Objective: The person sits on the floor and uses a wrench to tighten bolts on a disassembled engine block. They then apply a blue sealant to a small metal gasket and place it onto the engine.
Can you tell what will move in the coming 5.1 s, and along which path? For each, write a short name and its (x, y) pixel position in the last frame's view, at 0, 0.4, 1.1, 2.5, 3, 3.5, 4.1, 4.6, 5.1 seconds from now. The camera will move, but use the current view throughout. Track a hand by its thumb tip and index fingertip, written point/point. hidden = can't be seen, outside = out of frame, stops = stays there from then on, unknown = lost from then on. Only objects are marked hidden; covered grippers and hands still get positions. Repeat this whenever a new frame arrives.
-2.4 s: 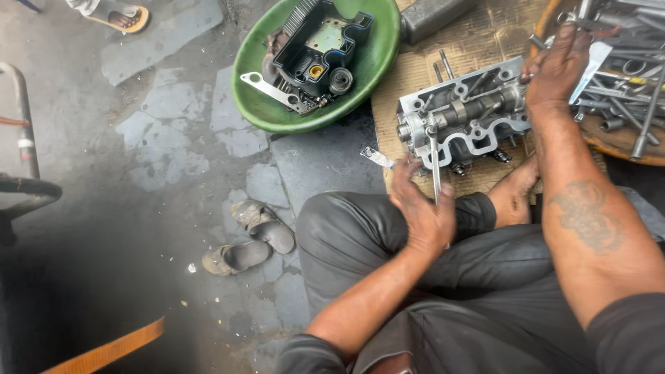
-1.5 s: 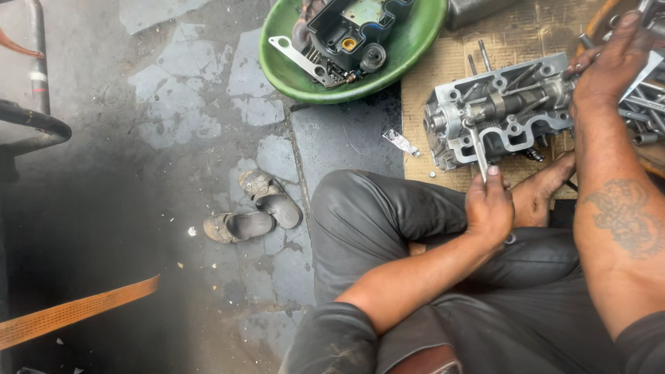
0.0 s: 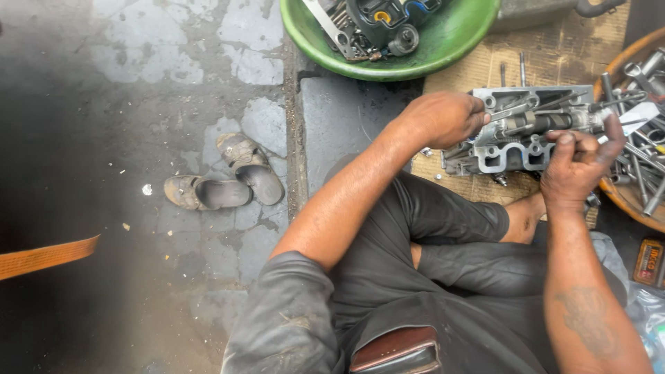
silver ring wrench: (478, 121) (442, 85) (499, 178) (510, 204) (505, 198) (507, 200) (514, 201) (509, 201) (519, 200)
left hand: (489, 116)/(481, 117) (478, 92)/(457, 89) (511, 164)/(506, 169) (489, 177)/(489, 178) (470, 127)/(456, 120) (475, 121)/(463, 125) (477, 122)/(467, 121) (478, 124)/(468, 122) (479, 127)/(470, 126)
right hand: (566, 147)/(605, 125) (564, 151)/(612, 132) (553, 156)/(581, 142) (543, 212)/(563, 182) (526, 205)/(536, 179) (531, 199)/(542, 174) (520, 203)/(554, 170) (512, 197)/(539, 171) (527, 191)/(552, 163)

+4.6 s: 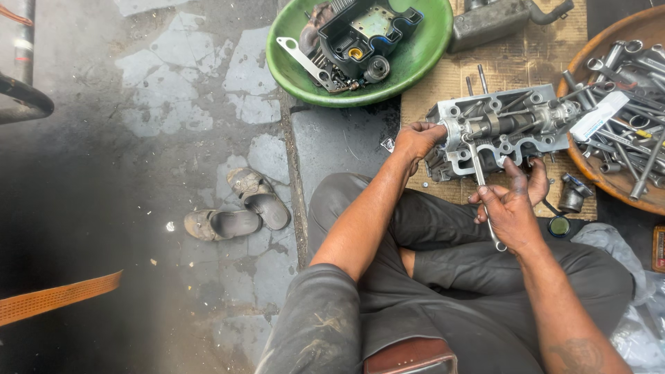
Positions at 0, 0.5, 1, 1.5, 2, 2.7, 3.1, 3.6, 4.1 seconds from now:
silver ring wrench: (483, 192) (492, 190) (485, 193) (437, 181) (501, 177) (507, 98) (507, 101) (501, 96) (588, 101)
right hand: (483, 188)/(505, 162) (495, 181)/(514, 153) (487, 183)/(512, 162) (445, 171)/(475, 156) (509, 164)/(539, 145) (473, 107)/(479, 58) (474, 107)/(477, 60) (474, 104)/(462, 67) (555, 91)/(604, 36)

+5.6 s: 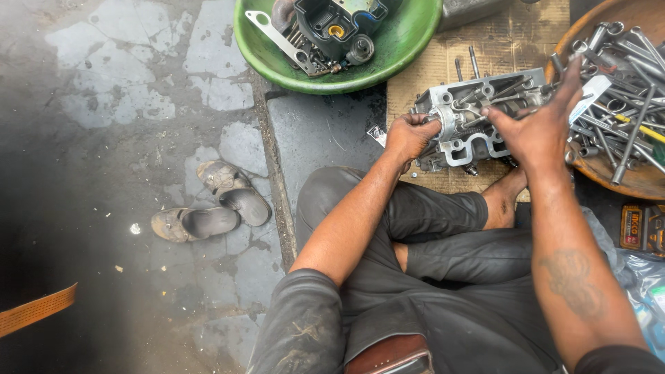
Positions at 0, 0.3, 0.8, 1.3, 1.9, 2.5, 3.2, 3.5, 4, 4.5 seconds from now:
silver ring wrench: (525, 130) (500, 159) (490, 164) (515, 140) (507, 152) (497, 168) (538, 162) (534, 166) (518, 153) (489, 184)
right hand: (492, 116)/(586, 66) (502, 160)/(563, 128) (493, 152)/(550, 122) (504, 136)/(584, 102) (508, 152)/(561, 109) (493, 169)/(564, 144) (541, 152)/(608, 125) (535, 160)/(607, 126) (512, 151)/(581, 119) (497, 178)/(529, 156)

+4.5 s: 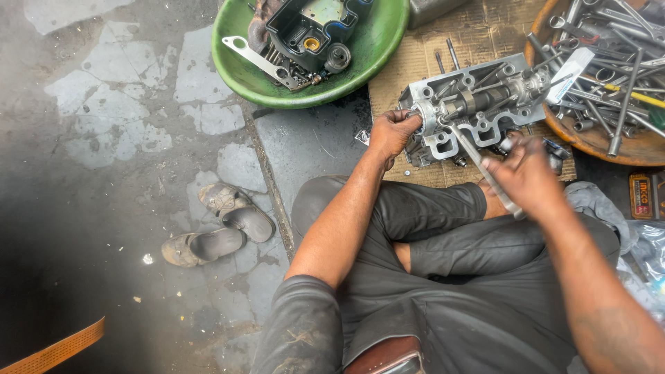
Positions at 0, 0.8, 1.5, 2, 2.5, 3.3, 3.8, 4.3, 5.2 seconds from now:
silver ring wrench: (482, 166) (433, 176) (499, 132) (497, 137) (490, 144) (490, 151) (487, 150) (480, 149) (475, 156)
left hand: (421, 116)/(414, 115) (415, 115)/(411, 115) (417, 116)/(412, 117) (418, 119)/(411, 118) (417, 114)/(411, 114) (514, 140)/(522, 153) (473, 130)/(501, 153) (474, 130)/(496, 146) (480, 140)/(495, 158)
right hand: (487, 159)/(519, 131) (437, 155)/(453, 150) (484, 128)/(500, 131) (482, 146)/(510, 122) (476, 148)/(516, 125) (549, 154)/(572, 130) (557, 27)/(564, 28) (553, 31)/(570, 21) (554, 37)/(588, 24)

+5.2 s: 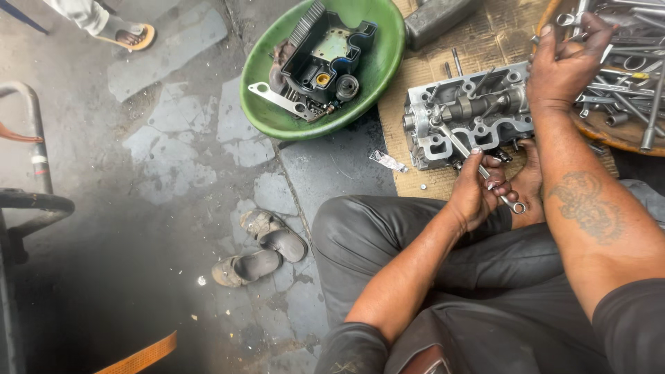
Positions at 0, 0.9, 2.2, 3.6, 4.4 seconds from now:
silver ring wrench: (477, 164) (477, 161) (483, 135) (481, 123) (476, 132)
left hand: (479, 148)/(497, 164) (486, 140)/(485, 154) (489, 133)/(500, 133) (478, 111)/(492, 121) (503, 125)/(496, 133)
right hand: (551, 38)/(586, 20) (533, 63)/(571, 45) (522, 71)/(562, 55) (510, 83)/(562, 55) (518, 79)/(560, 54)

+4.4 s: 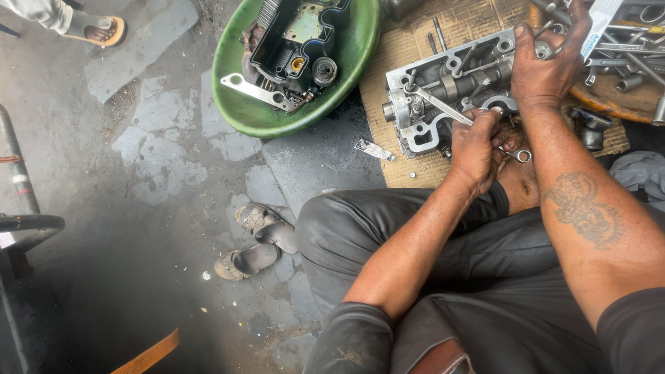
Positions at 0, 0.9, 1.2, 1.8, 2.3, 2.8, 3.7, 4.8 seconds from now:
silver ring wrench: (467, 122) (468, 123) (468, 124) (468, 129) (470, 129) (469, 135) (488, 129) (492, 137)
left hand: (498, 111)/(490, 121) (506, 115)/(500, 118) (507, 120)/(494, 111) (501, 126)/(488, 124) (507, 119)/(487, 118) (459, 121)/(481, 124) (495, 122)/(511, 122) (483, 124)/(513, 132)
right hand: (521, 45)/(571, 9) (521, 46)/(571, 11) (521, 46)/(574, 9) (522, 50)/(587, 4) (521, 45)/(584, 3) (509, 49)/(574, 8) stops

